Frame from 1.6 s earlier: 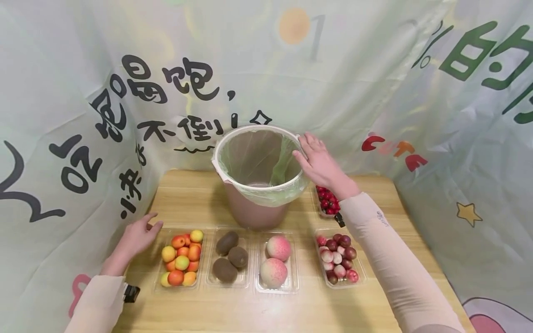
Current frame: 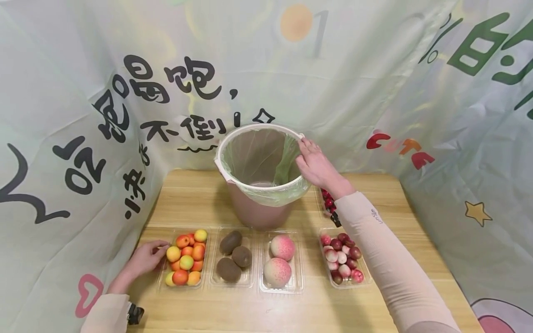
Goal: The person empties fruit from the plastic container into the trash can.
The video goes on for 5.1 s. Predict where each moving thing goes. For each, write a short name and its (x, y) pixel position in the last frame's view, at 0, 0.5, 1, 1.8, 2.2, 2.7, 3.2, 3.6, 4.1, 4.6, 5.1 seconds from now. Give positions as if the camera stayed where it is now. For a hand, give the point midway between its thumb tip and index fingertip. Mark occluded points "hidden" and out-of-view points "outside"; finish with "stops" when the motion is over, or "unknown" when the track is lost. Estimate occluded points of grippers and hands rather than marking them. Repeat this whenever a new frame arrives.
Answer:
clear plastic container: (185, 259) (186, 259) (186, 259) (181, 239) (181, 219) (182, 191) (189, 175) (198, 162) (219, 145) (237, 139) (246, 141)
bunch of small orange and yellow fruits: (186, 258) (187, 258) (187, 258) (181, 237) (181, 216) (182, 187) (189, 172) (197, 159) (219, 142) (235, 137) (244, 138)
left hand: (172, 248) (174, 251) (172, 252) (163, 234) (161, 212) (162, 184) (169, 168) (177, 156) (201, 140) (216, 135) (226, 132)

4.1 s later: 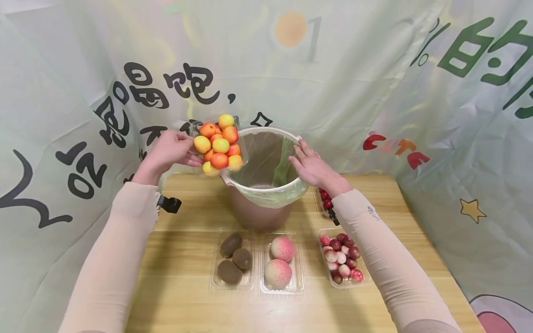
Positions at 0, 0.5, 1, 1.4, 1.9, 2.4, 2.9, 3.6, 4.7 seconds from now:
clear plastic container: (218, 148) (235, 142) (244, 144) (249, 143) (251, 139) (250, 135) (249, 133) (248, 131) (248, 127)
bunch of small orange and yellow fruits: (218, 145) (234, 140) (243, 141) (247, 140) (249, 139) (249, 135) (249, 133) stops
left hand: (200, 143) (215, 138) (225, 135) (229, 132) (230, 130) (230, 126) (230, 124) (230, 123) (229, 119)

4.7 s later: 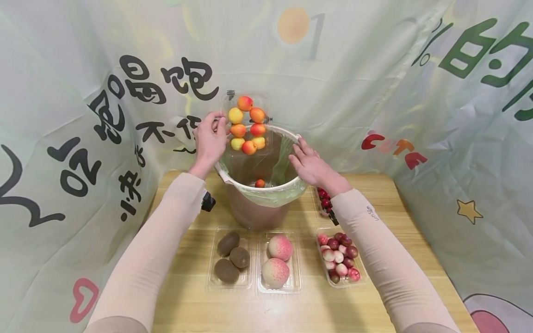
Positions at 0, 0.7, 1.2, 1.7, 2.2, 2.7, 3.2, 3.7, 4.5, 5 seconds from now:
clear plastic container: (247, 125) (248, 124) (246, 120) (246, 118) (247, 118) (247, 117) (249, 117) (247, 118) (212, 115) (192, 134)
bunch of small orange and yellow fruits: (247, 127) (248, 126) (246, 121) (246, 119) (251, 141) (258, 183) stops
left hand: (229, 117) (229, 116) (227, 113) (226, 110) (226, 112) (225, 113) (229, 113) (226, 114) (194, 117) (172, 135)

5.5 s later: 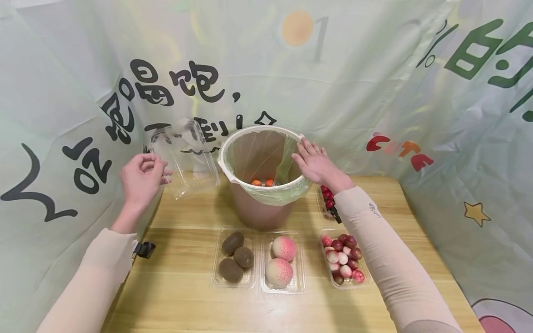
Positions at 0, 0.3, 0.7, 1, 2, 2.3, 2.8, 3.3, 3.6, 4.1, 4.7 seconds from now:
clear plastic container: (185, 159) (186, 180) (184, 199) (184, 211) (187, 239) (188, 242) stops
left hand: (164, 160) (165, 178) (165, 193) (167, 206) (172, 231) (175, 231) (175, 229) (171, 223) (182, 217) (213, 225) (219, 235)

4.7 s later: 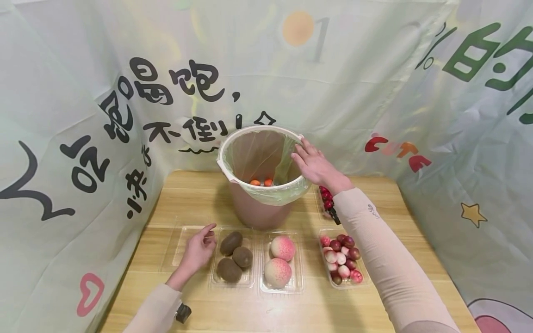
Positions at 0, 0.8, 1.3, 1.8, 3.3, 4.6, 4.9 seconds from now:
clear plastic container: (234, 258) (234, 258) (234, 258) (231, 255) (220, 232) (238, 176) (247, 162)
bunch of three brown kiwis: (234, 257) (234, 257) (234, 257) (231, 253) (221, 230) (238, 176) (244, 162)
left hand: (218, 235) (220, 243) (222, 247) (218, 243) (207, 216) (221, 164) (229, 151)

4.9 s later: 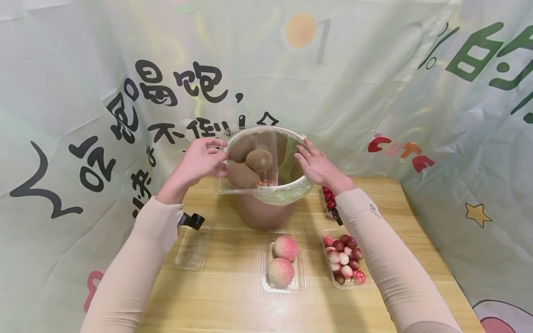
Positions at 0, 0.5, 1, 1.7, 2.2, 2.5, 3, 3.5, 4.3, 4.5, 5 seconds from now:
clear plastic container: (250, 162) (256, 148) (261, 141) (259, 135) (256, 132) (256, 131) (255, 127) (258, 128) (248, 135) (244, 147) (237, 165)
bunch of three brown kiwis: (247, 162) (254, 146) (259, 142) (258, 139) (258, 139) (263, 148) hidden hidden hidden hidden hidden
left hand: (232, 151) (236, 136) (242, 132) (241, 130) (239, 128) (239, 128) (236, 128) (238, 122) (228, 127) (225, 134) (218, 152)

